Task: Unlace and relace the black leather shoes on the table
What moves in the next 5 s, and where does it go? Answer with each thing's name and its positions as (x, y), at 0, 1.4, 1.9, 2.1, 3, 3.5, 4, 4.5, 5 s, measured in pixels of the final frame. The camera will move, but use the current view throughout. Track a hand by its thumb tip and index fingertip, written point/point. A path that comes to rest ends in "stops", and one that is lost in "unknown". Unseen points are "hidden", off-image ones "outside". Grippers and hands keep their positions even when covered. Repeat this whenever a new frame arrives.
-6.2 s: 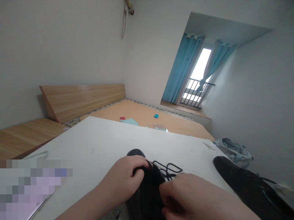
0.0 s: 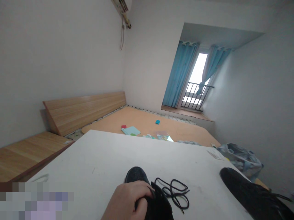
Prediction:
black leather shoe: (149, 203) (153, 199) (148, 198) (148, 198) (157, 209) (152, 211) (154, 212) (154, 216) (149, 212)
black shoelace: (174, 192) (164, 181) (158, 184) (149, 156) (150, 161) (151, 161) (156, 166) (157, 166) (159, 167)
left hand: (140, 201)/(156, 202) (157, 195)/(160, 184) (124, 157)/(129, 158) (117, 157)/(118, 150) (164, 188)/(155, 193) (153, 204)/(158, 200) (159, 191)/(158, 200) (158, 197)/(159, 198) (156, 175)/(154, 188)

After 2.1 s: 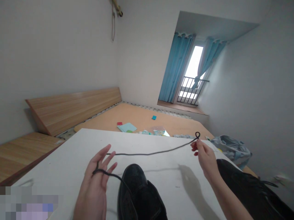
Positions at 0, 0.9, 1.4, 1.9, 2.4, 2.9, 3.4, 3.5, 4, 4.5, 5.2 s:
black leather shoe: (141, 199) (151, 209) (145, 211) (147, 212) (148, 216) (142, 213) (139, 214) (139, 213) (140, 208) (138, 212) (138, 217)
black shoelace: (142, 154) (145, 158) (146, 157) (151, 163) (152, 163) (153, 165) (132, 166) (131, 166) (127, 161) (127, 166) (127, 172)
left hand: (106, 158)/(107, 150) (158, 186)/(150, 191) (147, 203)/(152, 198) (153, 189)/(152, 199) (152, 195)/(153, 196) (150, 173)/(148, 186) (129, 155)/(144, 160) (130, 157)/(145, 159) (106, 147)/(113, 143) (129, 168)/(132, 167) (131, 190)/(128, 202)
right hand: (195, 139)/(192, 145) (161, 187)/(160, 189) (160, 185)/(156, 186) (160, 196)/(162, 200) (165, 203)/(163, 206) (152, 185)/(150, 192) (137, 185)/(136, 178) (130, 185)/(128, 181) (141, 169)/(141, 183) (133, 185)/(136, 186) (130, 197)/(137, 191)

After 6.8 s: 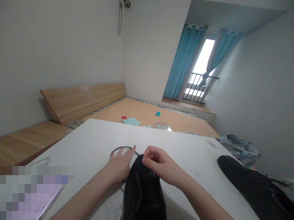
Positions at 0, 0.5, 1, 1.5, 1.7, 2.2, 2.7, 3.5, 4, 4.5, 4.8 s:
black shoelace: (126, 148) (133, 135) (136, 140) (170, 161) (160, 173) (160, 175) (156, 175) (170, 170) (171, 158) (168, 145) (159, 149)
left hand: (126, 167)/(135, 149) (136, 147)/(140, 129) (133, 137)/(136, 125) (139, 141)/(142, 147) (149, 149)/(153, 150) (147, 148)/(149, 150) (149, 150)/(151, 154) (153, 192)/(157, 165) (158, 195)/(159, 179) (158, 169)/(160, 172) (134, 138)/(130, 148)
right hand: (141, 162)/(146, 163) (142, 162)/(145, 162) (140, 168)/(144, 168) (192, 127)/(196, 138) (150, 154)/(156, 158) (155, 143)/(153, 143) (149, 146)/(151, 146) (168, 153)/(176, 163) (189, 141)/(192, 162) (183, 128)/(181, 140) (178, 126)/(175, 133)

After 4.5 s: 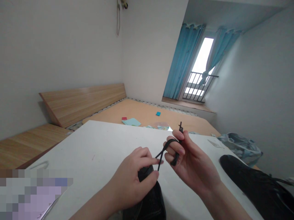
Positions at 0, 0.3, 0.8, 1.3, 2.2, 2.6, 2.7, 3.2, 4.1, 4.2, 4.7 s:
black shoelace: (168, 147) (159, 150) (153, 173) (143, 178) (148, 174) (145, 159) (144, 159) (152, 173) (146, 164) (146, 164) (143, 177)
left hand: (158, 172)/(161, 175) (133, 140)/(129, 150) (150, 162)/(148, 175) (152, 190)/(157, 189) (143, 144)/(141, 156) (142, 168)/(142, 174) (142, 169)/(143, 175) (147, 162)/(145, 176) (140, 176)/(143, 189) (143, 168)/(143, 186) (125, 185)/(124, 190)
right hand: (183, 128)/(181, 141) (178, 126)/(175, 134) (170, 139)/(169, 150) (167, 190)/(167, 195) (169, 146)/(169, 160) (138, 175)/(135, 164) (136, 174)/(135, 164) (143, 161)/(141, 162) (144, 173)/(148, 165) (144, 174)/(149, 165) (147, 167)/(144, 171)

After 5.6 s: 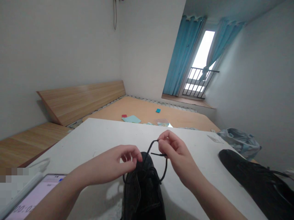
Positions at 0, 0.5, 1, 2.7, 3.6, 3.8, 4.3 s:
black leather shoe: (143, 189) (143, 189) (143, 189) hidden (147, 190) stops
black shoelace: (155, 156) (159, 162) (151, 156) (168, 168) (166, 158) (169, 161) (170, 161)
left hand: (136, 166)/(141, 166) (149, 147)/(150, 147) (153, 156)/(152, 161) unknown
right hand: (157, 140)/(159, 145) (158, 139)/(157, 138) (153, 145)/(151, 142) (174, 137)/(176, 157) (166, 132)/(166, 143) (166, 132)/(166, 145) (160, 138)/(158, 150)

